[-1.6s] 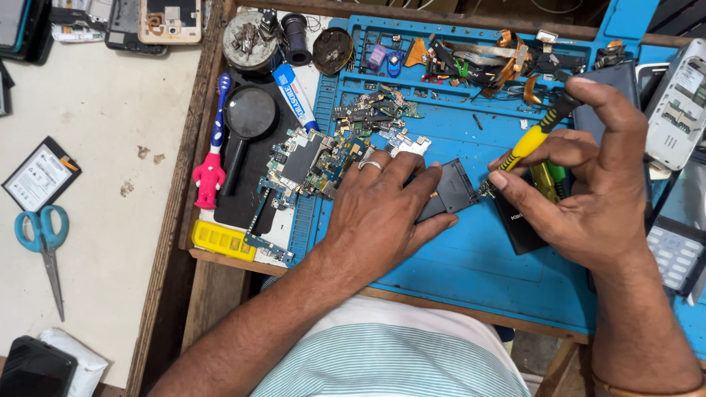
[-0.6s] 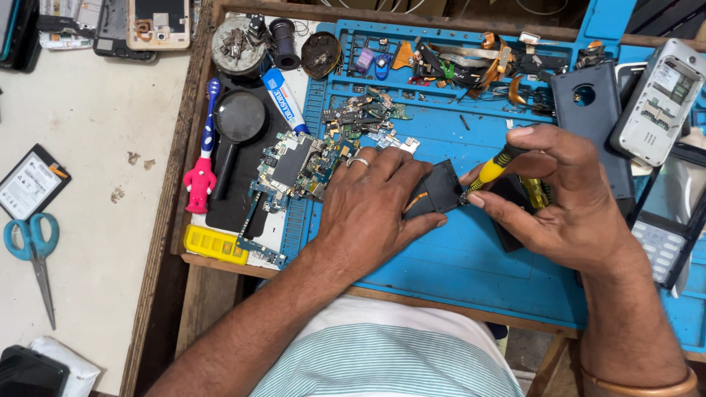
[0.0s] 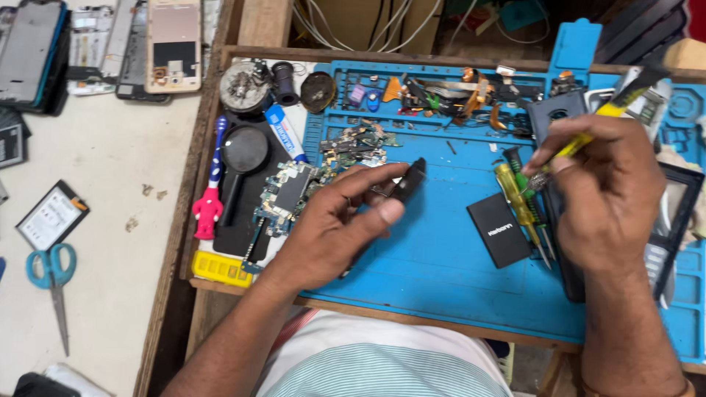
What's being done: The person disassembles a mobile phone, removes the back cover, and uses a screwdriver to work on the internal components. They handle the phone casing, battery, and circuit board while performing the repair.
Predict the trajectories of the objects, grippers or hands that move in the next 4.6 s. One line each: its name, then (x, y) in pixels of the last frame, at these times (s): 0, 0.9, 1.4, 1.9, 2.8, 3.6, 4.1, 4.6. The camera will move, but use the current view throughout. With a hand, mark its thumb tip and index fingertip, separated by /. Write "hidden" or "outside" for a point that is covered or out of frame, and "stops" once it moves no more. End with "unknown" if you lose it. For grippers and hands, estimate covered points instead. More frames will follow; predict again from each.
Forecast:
black disassembled mobile phone: (386, 210) (411, 228) (416, 226) (407, 228) (402, 230) (408, 230) (413, 228) (416, 227)
yellow and black screwdriver: (596, 121) (584, 126) (567, 146) (507, 152) (493, 158) (488, 170) (484, 167) (493, 165)
left hand: (394, 206)/(405, 171) (439, 249)/(427, 191) (440, 251)/(422, 191) (436, 259)/(430, 205) (436, 257)/(425, 207) (440, 258)/(430, 205) (442, 256)/(435, 204) (448, 256)/(431, 185)
right hand: (560, 152)/(569, 136) (542, 160)/(551, 149) (526, 177)/(533, 159) (484, 176)/(550, 103) (475, 177)/(525, 124) (468, 185)/(519, 136) (461, 188)/(506, 126) (476, 191)/(519, 125)

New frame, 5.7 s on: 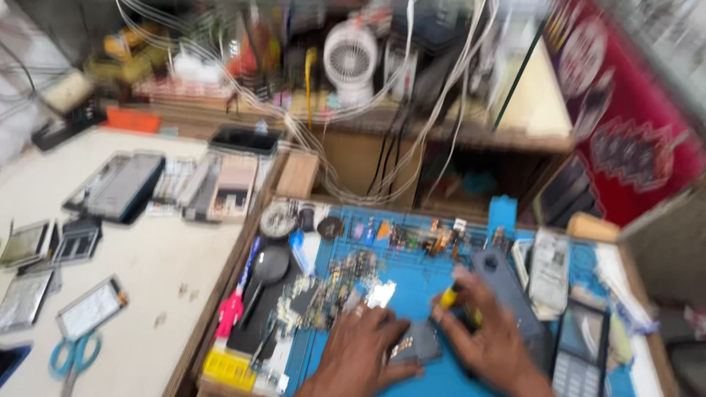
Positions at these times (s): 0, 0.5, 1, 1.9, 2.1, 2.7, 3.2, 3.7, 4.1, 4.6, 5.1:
black disassembled mobile phone: (395, 346) (412, 252) (409, 249) (409, 251) (409, 250) (411, 251) (409, 251) (408, 247) (412, 242) (409, 241) (418, 251)
yellow and black screwdriver: (449, 297) (490, 204) (492, 197) (481, 212) (489, 197) (487, 202) (491, 194) (517, 179) (525, 185) (493, 211) (482, 217)
left hand: (417, 376)/(405, 328) (438, 284)/(427, 231) (436, 283)/(423, 230) (434, 282)/(422, 228) (434, 282)/(421, 227) (436, 283)/(422, 228) (435, 281)/(422, 227) (435, 277)/(421, 223) (437, 271)/(419, 217) (395, 202)/(439, 228) (402, 205)/(454, 231)
right hand: (439, 318)/(458, 274) (475, 225)/(513, 168) (472, 219)/(517, 165) (464, 230)/(496, 182) (467, 217)/(514, 163) (461, 212)/(517, 169) (461, 211)/(521, 160) (490, 195)/(563, 151) (504, 190)/(552, 149) (474, 216)/(472, 192) (467, 223)/(469, 199)

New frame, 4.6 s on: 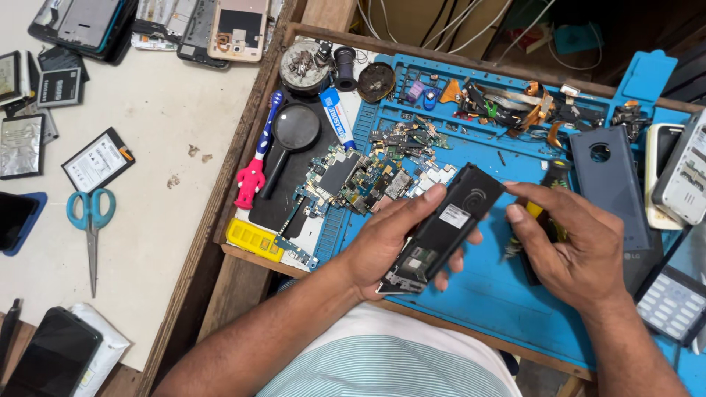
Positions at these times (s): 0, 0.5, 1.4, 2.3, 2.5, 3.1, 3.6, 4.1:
black disassembled mobile phone: (441, 229) (449, 241) (439, 230) (406, 209) (419, 204) (422, 187) (446, 210) (460, 241)
yellow and black screwdriver: (534, 207) (520, 212) (491, 218) hidden hidden hidden hidden hidden
left hand: (432, 187)/(474, 219) (436, 192)/(489, 225) (421, 187)/(472, 204) (410, 196)/(398, 174) (414, 193)/(402, 173) (409, 174)/(407, 151) (423, 190)/(438, 179) (441, 227)/(460, 197)
right hand: (512, 210)/(513, 185) (503, 218)/(507, 193) (482, 240)/(487, 209) (422, 270)/(415, 258) (415, 240)/(409, 230) (445, 208)/(436, 207) (463, 212)/(470, 190) (496, 218)/(501, 199)

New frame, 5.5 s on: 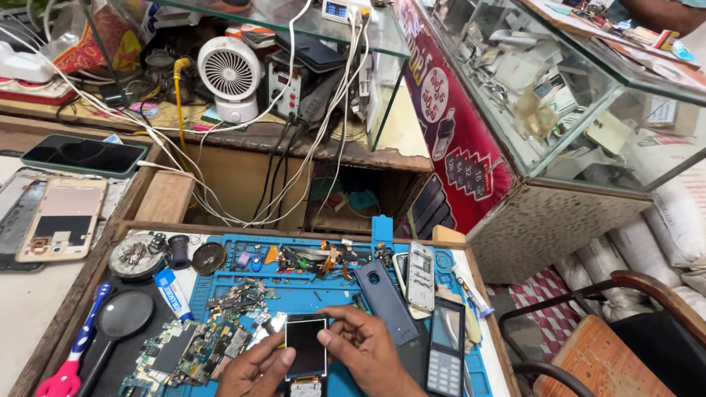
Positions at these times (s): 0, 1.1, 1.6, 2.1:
black disassembled mobile phone: (306, 362) (314, 343) stops
right hand: (324, 335)/(318, 313) (338, 328)/(329, 309) (340, 326)/(334, 304) (340, 325)/(335, 302)

